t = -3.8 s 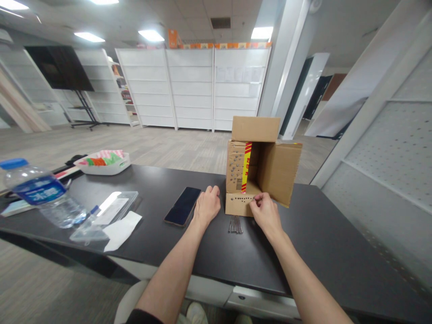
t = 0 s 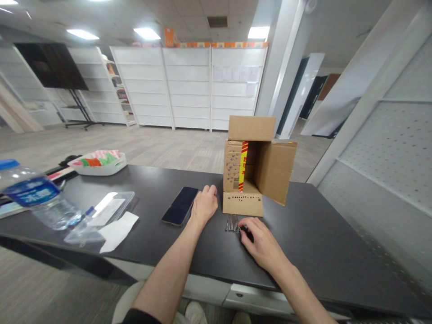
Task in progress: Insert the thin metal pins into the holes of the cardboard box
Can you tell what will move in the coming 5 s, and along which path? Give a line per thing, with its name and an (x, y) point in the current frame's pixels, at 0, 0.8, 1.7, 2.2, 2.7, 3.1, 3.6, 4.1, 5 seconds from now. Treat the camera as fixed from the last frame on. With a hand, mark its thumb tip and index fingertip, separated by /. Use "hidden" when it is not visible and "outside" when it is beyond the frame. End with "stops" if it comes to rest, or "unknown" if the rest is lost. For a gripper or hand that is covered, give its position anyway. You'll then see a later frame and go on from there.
right hand: (245, 232)/(239, 230) (234, 242)/(224, 230) (234, 240)/(223, 229) (234, 239)/(224, 229) (235, 240)/(224, 228) (235, 234)/(226, 217) (232, 232)/(223, 217) stops

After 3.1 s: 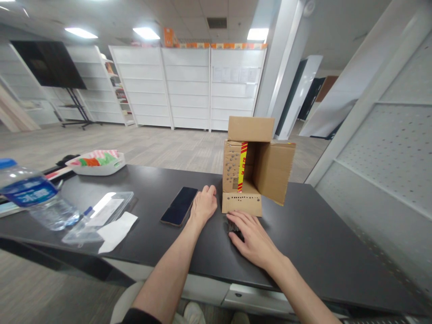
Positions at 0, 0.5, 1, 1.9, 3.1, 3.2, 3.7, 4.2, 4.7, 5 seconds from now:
thin metal pin: hidden hidden hidden hidden (228, 222) (228, 220) (236, 196) (236, 195) (233, 197) (232, 197)
right hand: (234, 234)/(225, 218) (231, 232)/(222, 218) (230, 231)/(222, 219) (230, 231)/(223, 219) (229, 220)/(224, 221) (230, 218)/(225, 219) (238, 198)/(233, 198) (239, 196)/(234, 196) (235, 198)/(230, 198) (233, 198)/(230, 198)

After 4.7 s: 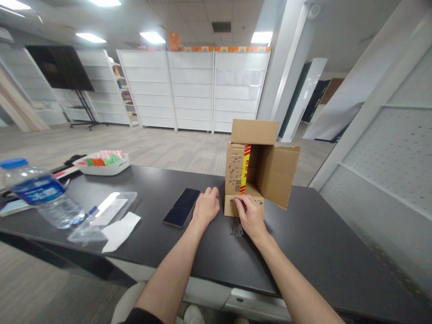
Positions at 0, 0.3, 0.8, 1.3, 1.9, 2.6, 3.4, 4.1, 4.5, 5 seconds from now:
right hand: (238, 200)/(233, 200) (236, 201)/(233, 201) (236, 200)/(234, 202) (237, 201)/(234, 204) (240, 209)/(237, 208) (232, 233)/(230, 225) (232, 232)/(230, 227) (232, 232)/(230, 227) (233, 230)/(230, 227) (234, 223)/(229, 224)

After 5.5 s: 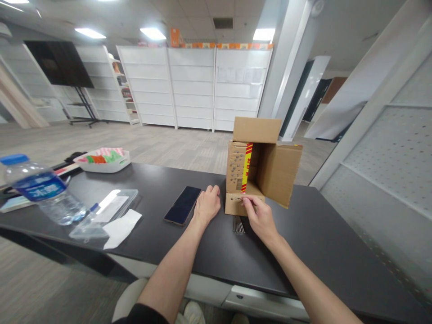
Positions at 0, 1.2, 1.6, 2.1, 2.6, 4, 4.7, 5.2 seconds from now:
right hand: (245, 200)/(240, 200) (240, 198)/(237, 199) (240, 198)/(237, 200) (242, 202)/(237, 202) (243, 204)/(239, 204) (236, 232)/(231, 219) (235, 231)/(230, 222) (234, 232)/(231, 224)

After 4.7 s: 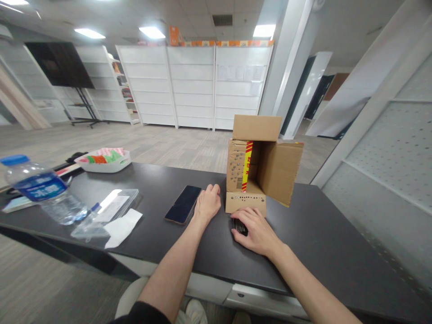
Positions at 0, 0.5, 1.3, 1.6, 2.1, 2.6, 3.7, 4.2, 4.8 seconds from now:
thin metal pin: hidden hidden (232, 222) (234, 217) (245, 195) (245, 194) (240, 196) stops
right hand: (235, 230)/(230, 221) (235, 231)/(231, 222) (234, 225)/(231, 223) (237, 217)/(233, 219) (247, 197)/(243, 198) (247, 194)/(243, 195) (242, 197)/(240, 199) stops

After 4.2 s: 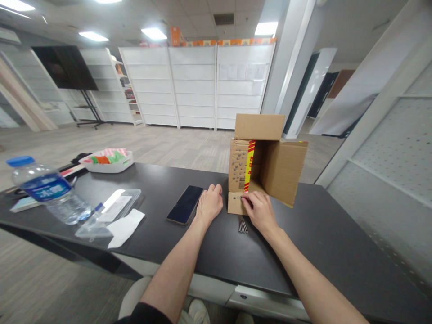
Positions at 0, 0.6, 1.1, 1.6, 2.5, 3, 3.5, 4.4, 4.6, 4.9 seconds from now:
right hand: (244, 198)/(242, 200) (245, 200)/(242, 202) (246, 203)/(244, 204) (246, 222)/(239, 218) (242, 231)/(234, 221) (237, 229)/(236, 222) (236, 232)/(234, 223) (236, 229)/(234, 224) (236, 227)/(235, 224) (237, 222)/(235, 222)

